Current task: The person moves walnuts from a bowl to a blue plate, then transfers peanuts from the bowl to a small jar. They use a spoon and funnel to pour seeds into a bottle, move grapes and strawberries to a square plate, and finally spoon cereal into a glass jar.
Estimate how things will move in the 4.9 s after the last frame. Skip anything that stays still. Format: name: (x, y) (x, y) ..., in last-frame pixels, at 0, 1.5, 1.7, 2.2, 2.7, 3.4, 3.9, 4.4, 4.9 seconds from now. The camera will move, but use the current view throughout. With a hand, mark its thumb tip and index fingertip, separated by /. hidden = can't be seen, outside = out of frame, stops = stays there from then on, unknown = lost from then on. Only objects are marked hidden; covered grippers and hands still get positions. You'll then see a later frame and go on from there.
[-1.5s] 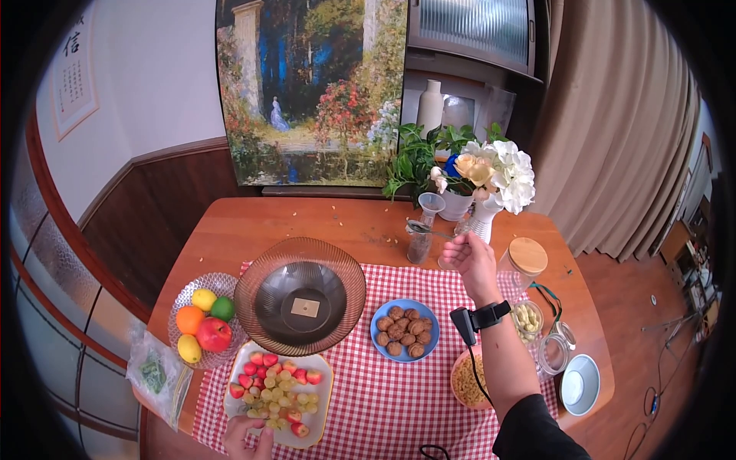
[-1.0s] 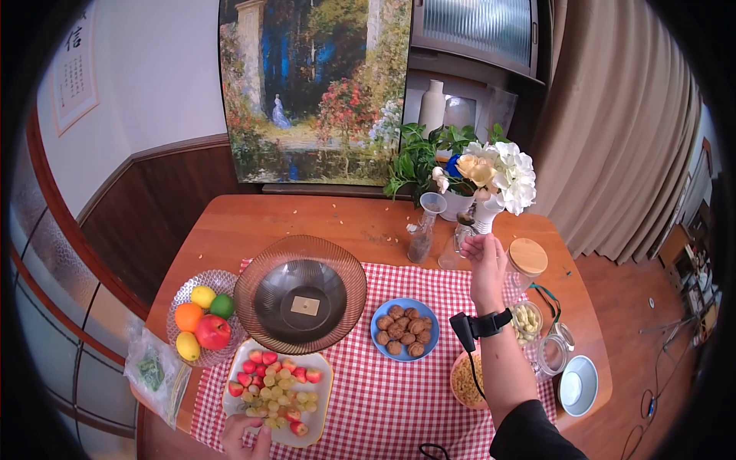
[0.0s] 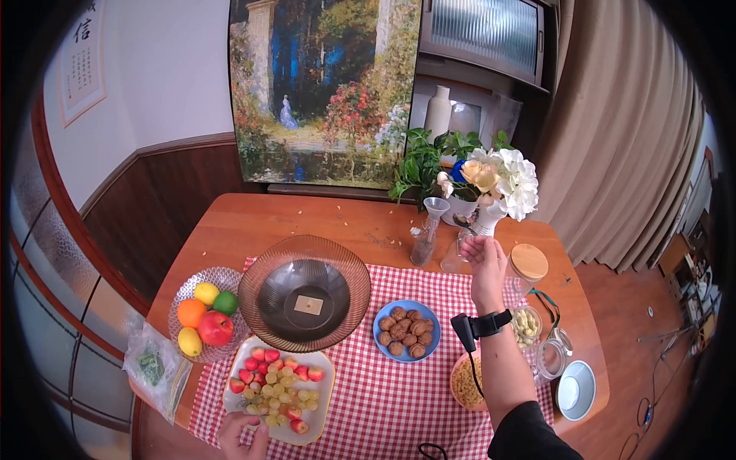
metal spoon: (467, 227) (410, 419) stops
left hand: (262, 426)/(257, 421) (265, 403)/(257, 384) (256, 402)/(253, 390) (256, 403)/(251, 397) (253, 395)/(250, 393) (266, 410)/(260, 405) (287, 420)/(279, 409) (286, 434)/(271, 428) (259, 415)/(258, 411)
right hand: (490, 237)/(475, 240) (463, 413)/(451, 416) (469, 414)/(462, 413) (457, 432)/(458, 414) stops

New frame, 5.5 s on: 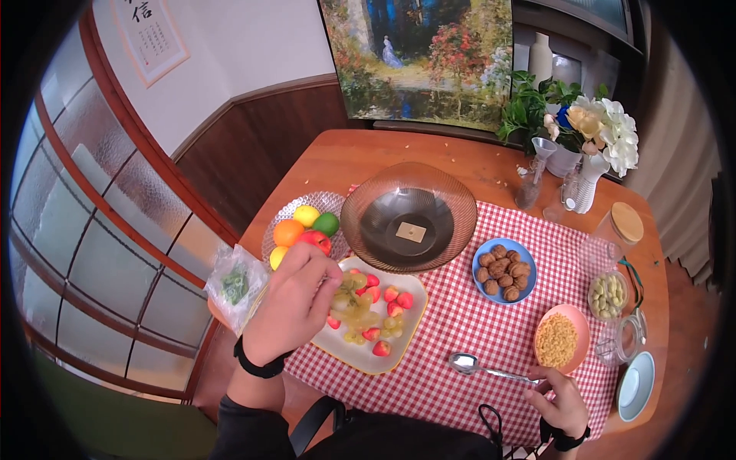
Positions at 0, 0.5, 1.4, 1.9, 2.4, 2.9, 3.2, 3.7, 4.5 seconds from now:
large bunch of green grapes: (351, 304) (376, 236) (428, 235) (421, 237) stops
small sprig of green grapes: (354, 337) (354, 337) (354, 337) (354, 337) (357, 332) (348, 316) hidden hidden hidden
small cluster of green grapes: (392, 327) (392, 327) (392, 327) (392, 327) (392, 327) (392, 327) (392, 327) (392, 327) (388, 280)
single green grape: hidden hidden hidden hidden hidden (362, 306) (348, 322) stops
left hand: (334, 284)/(334, 278) (350, 185)/(347, 179) (412, 244)/(410, 243) (363, 303)/(362, 291) (353, 332)/(355, 329) (350, 305)/(349, 302) (384, 254)/(381, 252) (386, 307)/(386, 297) (386, 276)/(381, 265)
right hand: (529, 396)/(537, 375) (531, 399)/(539, 377) (536, 400)/(545, 378) (538, 395)/(547, 374) (531, 394)/(540, 371) (526, 395)/(535, 372) (528, 400)/(537, 377) (526, 401)/(537, 378) (514, 400)/(524, 379)

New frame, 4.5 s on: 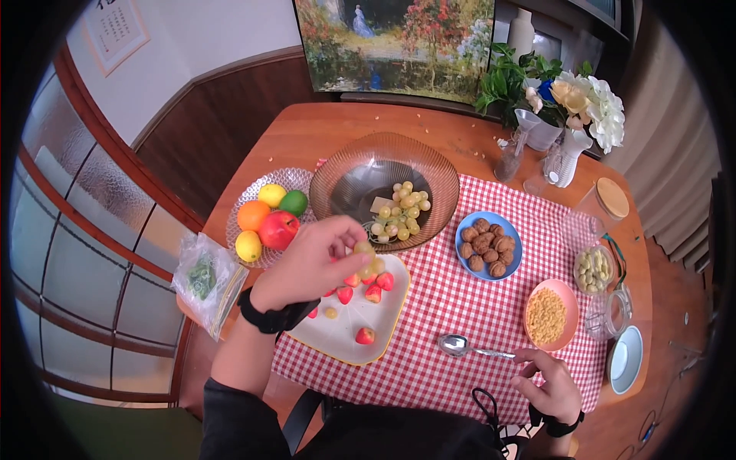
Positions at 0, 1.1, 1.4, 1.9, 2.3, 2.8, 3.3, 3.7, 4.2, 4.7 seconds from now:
small cluster of green grapes: (368, 262) (423, 209) stops
single green grape: (330, 313) (338, 291) hidden hidden hidden hidden hidden hidden hidden hidden
handful of strawberries: (376, 286) (376, 286) (376, 286) (376, 286) (376, 286) (376, 286) (351, 297) (352, 299) (344, 303) (346, 306)
left hand: (368, 259)/(361, 246) (335, 316)/(342, 303) (341, 298)/(348, 287) (398, 259)/(395, 233) (310, 311)/(309, 287) (322, 321)/(331, 279) (330, 322)/(342, 257) (338, 327)/(346, 261) (330, 327)/(336, 275) (337, 334)/(345, 278)
right hand: (514, 382)/(522, 360) (515, 382)/(522, 358) (516, 383)/(523, 360) (521, 387)/(529, 362) (505, 379)/(512, 354) (383, 348)/(369, 307) (357, 339)/(335, 290) (349, 328)/(337, 302) (349, 320)/(340, 301) (349, 319)/(344, 305)

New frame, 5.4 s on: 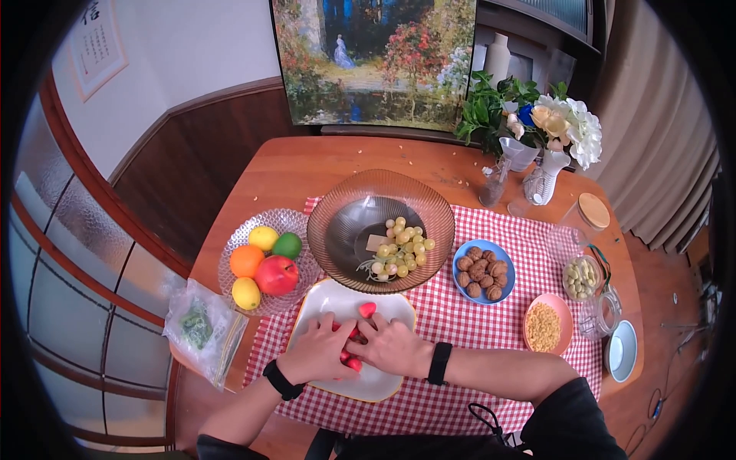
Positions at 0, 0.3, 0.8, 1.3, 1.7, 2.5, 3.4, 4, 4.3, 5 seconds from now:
handful of strawberries: (343, 333) (339, 334) (334, 337) (333, 342) (337, 341) (334, 339) (366, 228) (370, 241) (362, 240) (362, 240)
handful of strawberries: (358, 344) (355, 335) (357, 346) (360, 359) (363, 369) (359, 352) (362, 346) (362, 344) (362, 350) (380, 286)
left hand: (354, 374)/(352, 327) (344, 358)/(346, 323) (344, 368)/(353, 326) (345, 358)/(350, 334) (344, 359)/(350, 333) (338, 358)/(346, 328) (368, 248)/(376, 222) (363, 246)/(381, 220) (360, 284)/(367, 258) (355, 335)/(358, 318)
right hand: (364, 350)/(354, 345) (364, 351)/(351, 342) (356, 363)/(351, 349) (360, 361)/(352, 351) (355, 374)/(349, 352) (360, 367)/(356, 355) (365, 362)/(364, 354) (367, 361)/(368, 353) (369, 366)/(368, 360) (379, 309)/(378, 285)

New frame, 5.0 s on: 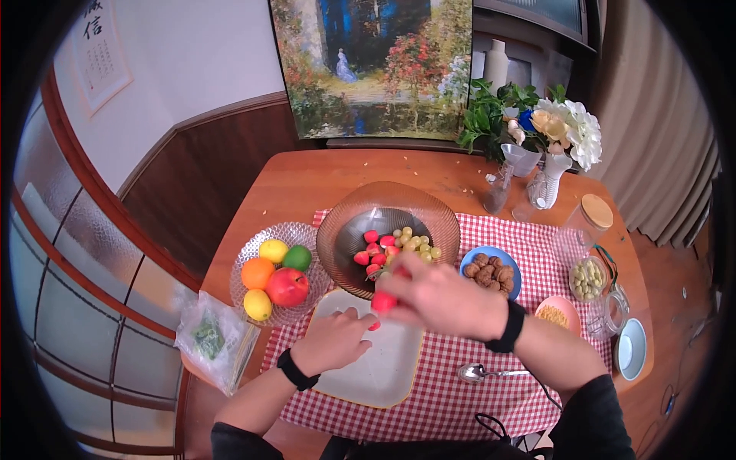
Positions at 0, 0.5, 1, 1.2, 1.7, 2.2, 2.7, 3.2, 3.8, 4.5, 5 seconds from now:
handful of strawberries: (389, 294) (357, 222) (374, 237) (392, 233) stops
single strawberry: (374, 325) (383, 334) (342, 269) hidden hidden hidden hidden hidden hidden hidden hidden
left hand: (365, 342)/(368, 326) (372, 357)/(382, 345) (351, 299)/(352, 272) (347, 299)/(350, 275) (368, 282)/(379, 272) (379, 315)/(381, 286) (265, 358)/(252, 340) (237, 376)/(210, 359) (235, 362)/(223, 355) (308, 305)/(274, 268) (311, 299)/(278, 270)
right hand: (388, 316)/(386, 292) (344, 230)/(345, 212) (363, 240)/(363, 222) (407, 260)/(405, 238) (524, 379)/(520, 359) (530, 378)/(526, 371) (535, 382)/(540, 372) (535, 386)/(541, 379) (533, 383)/(538, 371) (539, 386)/(545, 373) unknown

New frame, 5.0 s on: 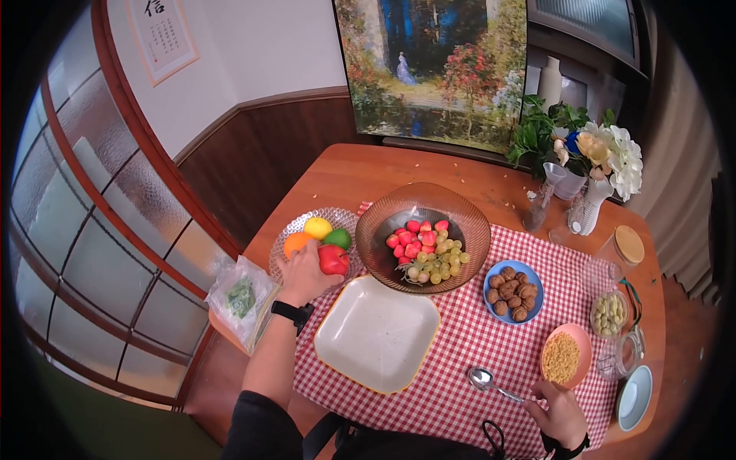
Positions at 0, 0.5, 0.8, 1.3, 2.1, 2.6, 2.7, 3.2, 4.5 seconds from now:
red apple: (332, 260) (320, 245) (354, 238) (390, 252) stops
orange: (298, 244) (298, 244) (298, 244) (298, 241) (299, 232) (406, 211) (433, 201) stops
left hand: (341, 279)/(316, 248) (333, 248)/(317, 241) (360, 236)/(351, 232) (324, 240)/(313, 238) (306, 250)/(281, 226) (370, 209)/(342, 185) (360, 218)/(332, 194) (344, 260)/(323, 226) (339, 261)/(329, 237)

